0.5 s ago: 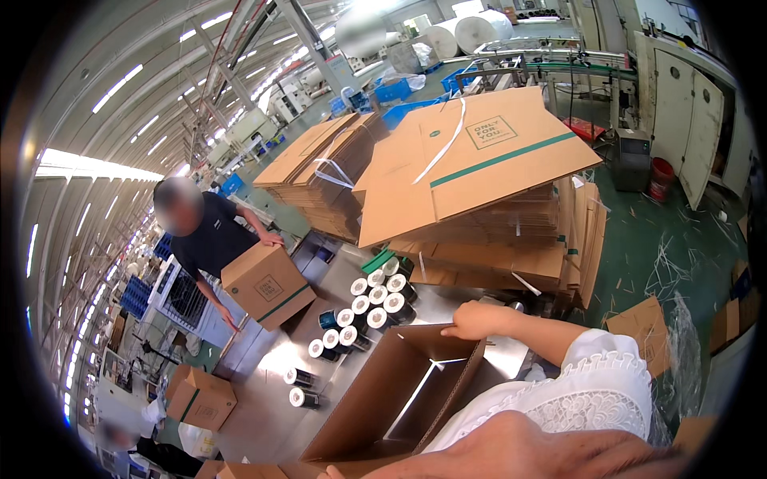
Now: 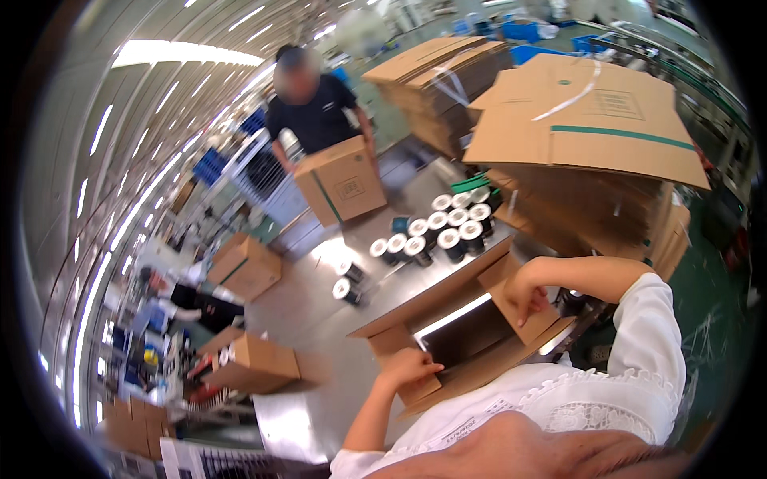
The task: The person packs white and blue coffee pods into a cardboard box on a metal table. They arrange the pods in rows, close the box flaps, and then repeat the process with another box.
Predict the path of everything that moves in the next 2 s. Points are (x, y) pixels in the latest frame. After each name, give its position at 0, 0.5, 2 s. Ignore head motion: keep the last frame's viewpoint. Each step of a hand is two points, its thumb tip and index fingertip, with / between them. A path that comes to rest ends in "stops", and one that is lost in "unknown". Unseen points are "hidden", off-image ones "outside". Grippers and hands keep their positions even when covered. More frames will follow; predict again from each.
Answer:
brown cardboard box: (461, 329) (444, 308) (455, 317)
left hand: (443, 365)/(428, 375) (452, 369)/(446, 361) (424, 306)/(408, 289)
right hand: (517, 329)/(542, 308) (493, 296)/(511, 288) (445, 220)/(437, 198)

